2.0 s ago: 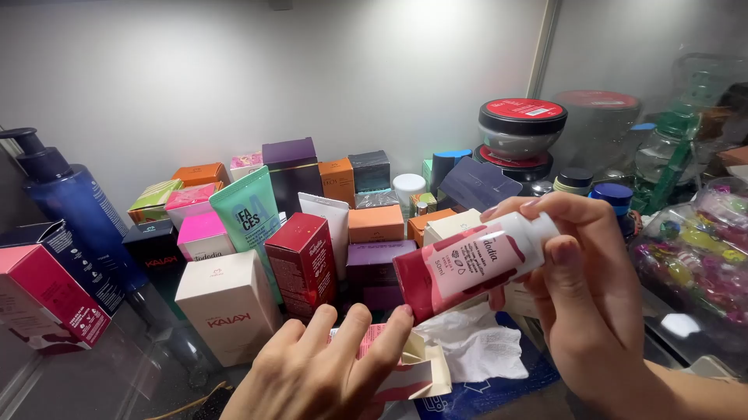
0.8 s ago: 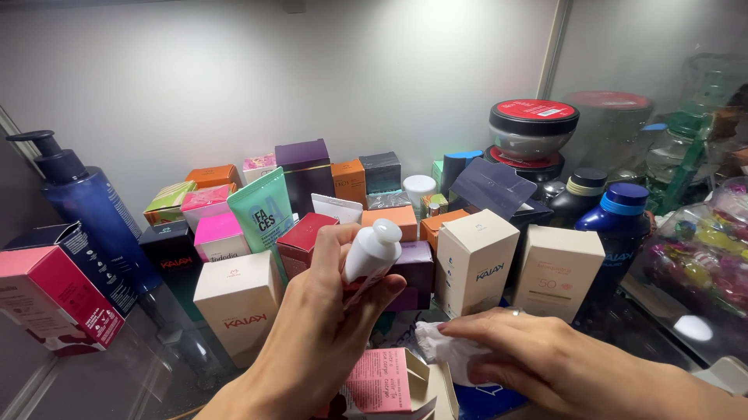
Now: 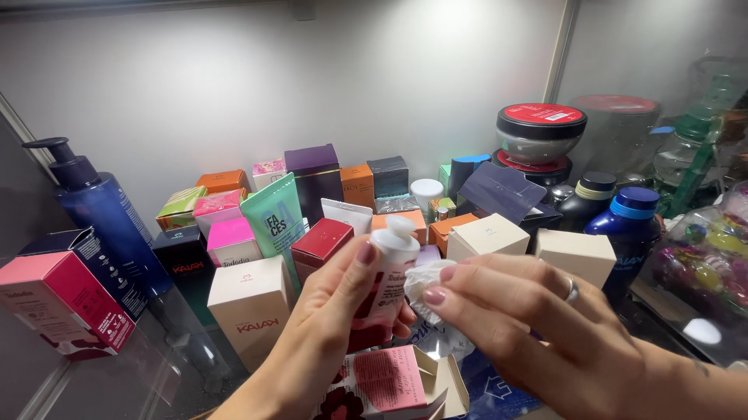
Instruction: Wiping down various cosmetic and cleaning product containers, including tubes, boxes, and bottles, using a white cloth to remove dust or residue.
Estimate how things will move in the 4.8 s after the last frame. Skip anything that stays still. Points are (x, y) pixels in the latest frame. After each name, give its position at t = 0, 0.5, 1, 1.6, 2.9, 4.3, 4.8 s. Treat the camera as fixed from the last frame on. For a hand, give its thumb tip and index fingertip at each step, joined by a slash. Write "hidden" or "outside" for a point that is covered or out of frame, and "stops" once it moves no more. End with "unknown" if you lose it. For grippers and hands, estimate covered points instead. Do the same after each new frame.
pink and red hand cream tube with white cap: (383, 283) (400, 276) (403, 286) (391, 305) (385, 276) (391, 297) (417, 348)
white cloth: (435, 297) (435, 304) (461, 307) (456, 318) (449, 321) (460, 330) (435, 294)
left hand: (370, 248)/(414, 228) (397, 275)/(434, 252) (405, 290)/(423, 265) (438, 333)/(406, 279) (359, 253)/(395, 226) (377, 266)/(389, 234) (430, 318)/(432, 255)
right hand: (489, 404)/(438, 302) (469, 340)/(434, 295) (490, 287)/(455, 276) (486, 304)/(451, 282) (416, 372)/(393, 354) (421, 398)/(402, 366) (446, 338)/(446, 323)

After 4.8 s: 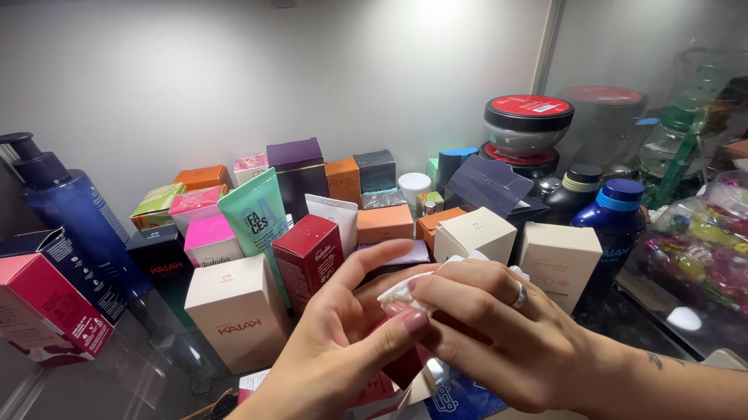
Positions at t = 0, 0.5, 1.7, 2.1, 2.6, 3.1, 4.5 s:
pink and red hand cream tube with white cap: (403, 344) (395, 301) (458, 304) (478, 313) (471, 315) (481, 320) hidden
pink and burgundy Tododia box: (365, 394) (365, 394) (365, 394) (374, 378) (379, 355) (402, 364) (396, 330)
white cloth: (421, 289) (434, 258) (566, 330) (581, 345) (574, 348) (579, 342) (492, 374)
left hand: (416, 313)/(419, 248) (408, 319)/(384, 240) (442, 369)/(376, 220) (378, 409)/(374, 369) (391, 388)/(396, 291) (430, 391)/(436, 301) (433, 340)/(409, 286)
right hand: (433, 334)/(432, 318) (465, 282)/(421, 259) (512, 327)/(505, 266) (524, 343)/(518, 284) (515, 351)/(509, 295) (533, 331)/(526, 286) (465, 388)/(442, 325)

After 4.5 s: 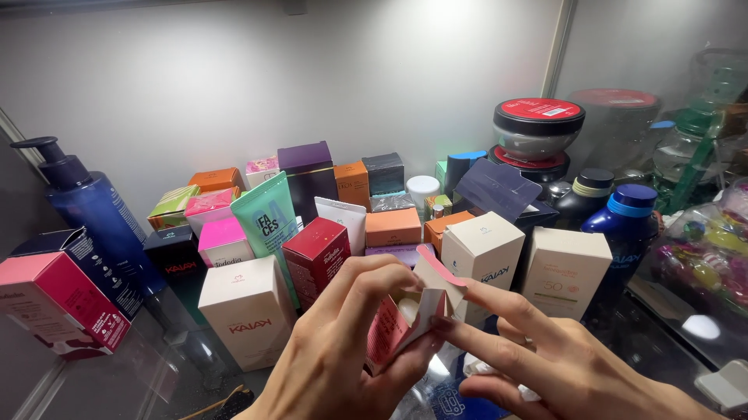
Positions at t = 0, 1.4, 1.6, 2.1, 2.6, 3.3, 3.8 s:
pink and burgundy Tododia box: (400, 327) (384, 311) (400, 313) (383, 307) (387, 331) (384, 331) (358, 307)
white cloth: (497, 373) (485, 356) (488, 285) (420, 307) (434, 311) (400, 304) (404, 359)
left hand: (437, 338)/(413, 284) (431, 328)/(388, 262) (445, 351)/(397, 295) (434, 335)/(376, 257) (357, 264)/(381, 246) (386, 286)/(376, 246) (316, 235)/(376, 216)
right hand: (470, 387)/(446, 323) (448, 388)/(406, 297) (463, 302)/(454, 291) (482, 330)/(427, 324) (500, 394)/(441, 348) (443, 354)/(400, 328) outside/(383, 393)

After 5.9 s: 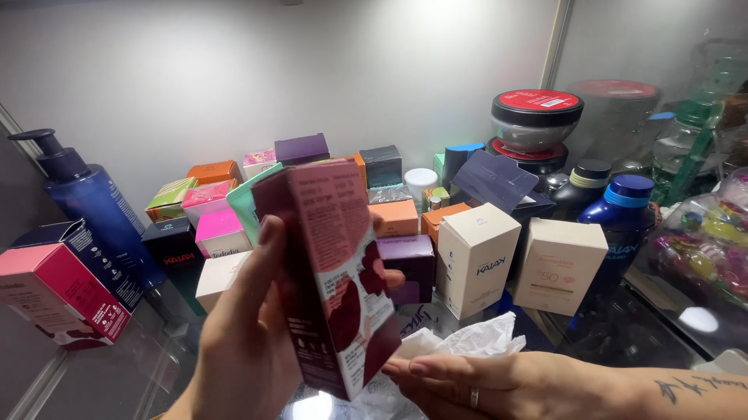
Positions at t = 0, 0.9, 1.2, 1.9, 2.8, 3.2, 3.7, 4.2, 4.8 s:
pink and burgundy Tododia box: (330, 278) (160, 302) (173, 289) (153, 297) (176, 286) (180, 287) (172, 289) stops
white cloth: (462, 342) (438, 345) (441, 344) (445, 333) (445, 331) (446, 330) (451, 329) (405, 327) (439, 337)
pink and burgundy Tododia box: (63, 296) (63, 296) (63, 296) (63, 296) (63, 296) (63, 296) (65, 298) (89, 346) (433, 339)
left hand: (276, 226)/(369, 220) (199, 319)/(99, 292) (204, 330)/(161, 291) (167, 348)/(90, 287) (221, 338)/(195, 270) (223, 344)/(210, 296) (7, 285)/(35, 295) (118, 348)/(88, 311) (422, 320)/(409, 330)
right hand: (452, 375)/(403, 383) (430, 386)/(384, 388) (430, 388)/(385, 391) (419, 403)/(387, 379) (417, 402)/(389, 388) (417, 406)/(389, 376) (422, 395)/(392, 379) (399, 375)/(399, 343) (430, 334)/(417, 308)

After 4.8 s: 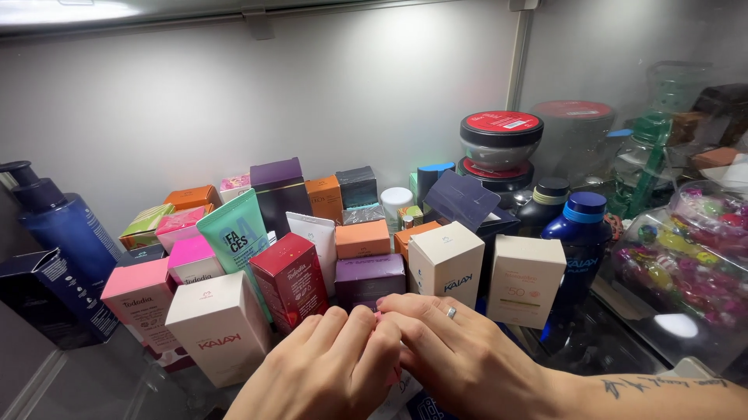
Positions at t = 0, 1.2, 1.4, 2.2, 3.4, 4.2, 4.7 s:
white cloth: (403, 385) (403, 385) (403, 385) (403, 385) (403, 385) (400, 370) (355, 290)
pink and burgundy Tododia box: (383, 350) (370, 383) (377, 392) (384, 387) (342, 405) (302, 379) (302, 379)
pink and red hand cream tube with white cap: hidden hidden hidden hidden (380, 352) (344, 310) (349, 315)
left hand: (385, 332)/(373, 343) (360, 363)/(368, 356) (359, 371)/(360, 367) (368, 373)/(380, 348) (385, 405)/(376, 276) (327, 292)/(375, 309) (343, 310)/(376, 274)
right hand: (394, 347)/(382, 321) (386, 388)/(382, 376) (385, 383)/(378, 359) (389, 369)/(384, 344) (454, 349)/(430, 321) (444, 381)/(414, 386) (405, 339)/(366, 297)

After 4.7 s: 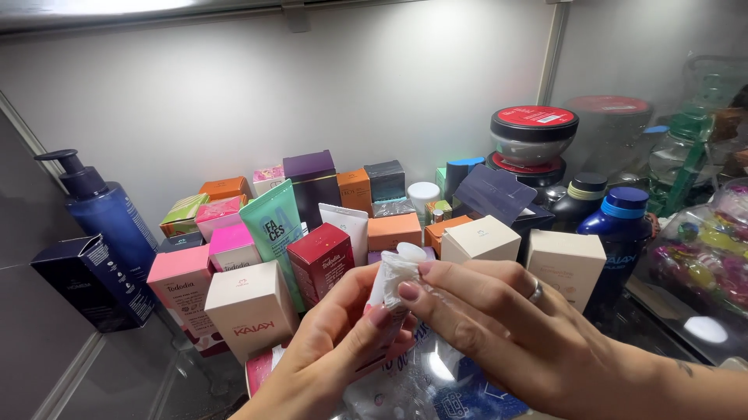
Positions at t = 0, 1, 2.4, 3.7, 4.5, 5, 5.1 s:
white cloth: (403, 283) (418, 298) (402, 318) (425, 359) (423, 338) (435, 377) (427, 371)
pink and red hand cream tube with white cap: (388, 309) (402, 326) (399, 350) (371, 322) (376, 306) (403, 363) (383, 366)
left hand: (385, 304)/(413, 269) (391, 310)/(430, 290) (370, 302)/(405, 267) (338, 277)/(364, 225) (357, 290)/(331, 277) (421, 402)/(375, 283) (430, 396)/(388, 292)
right hand: (452, 333)/(413, 291) (460, 340)/(425, 312) (440, 409)/(406, 328) (435, 382)/(429, 375) (427, 350)/(419, 349) (420, 395)/(433, 394) (424, 382)/(407, 379)

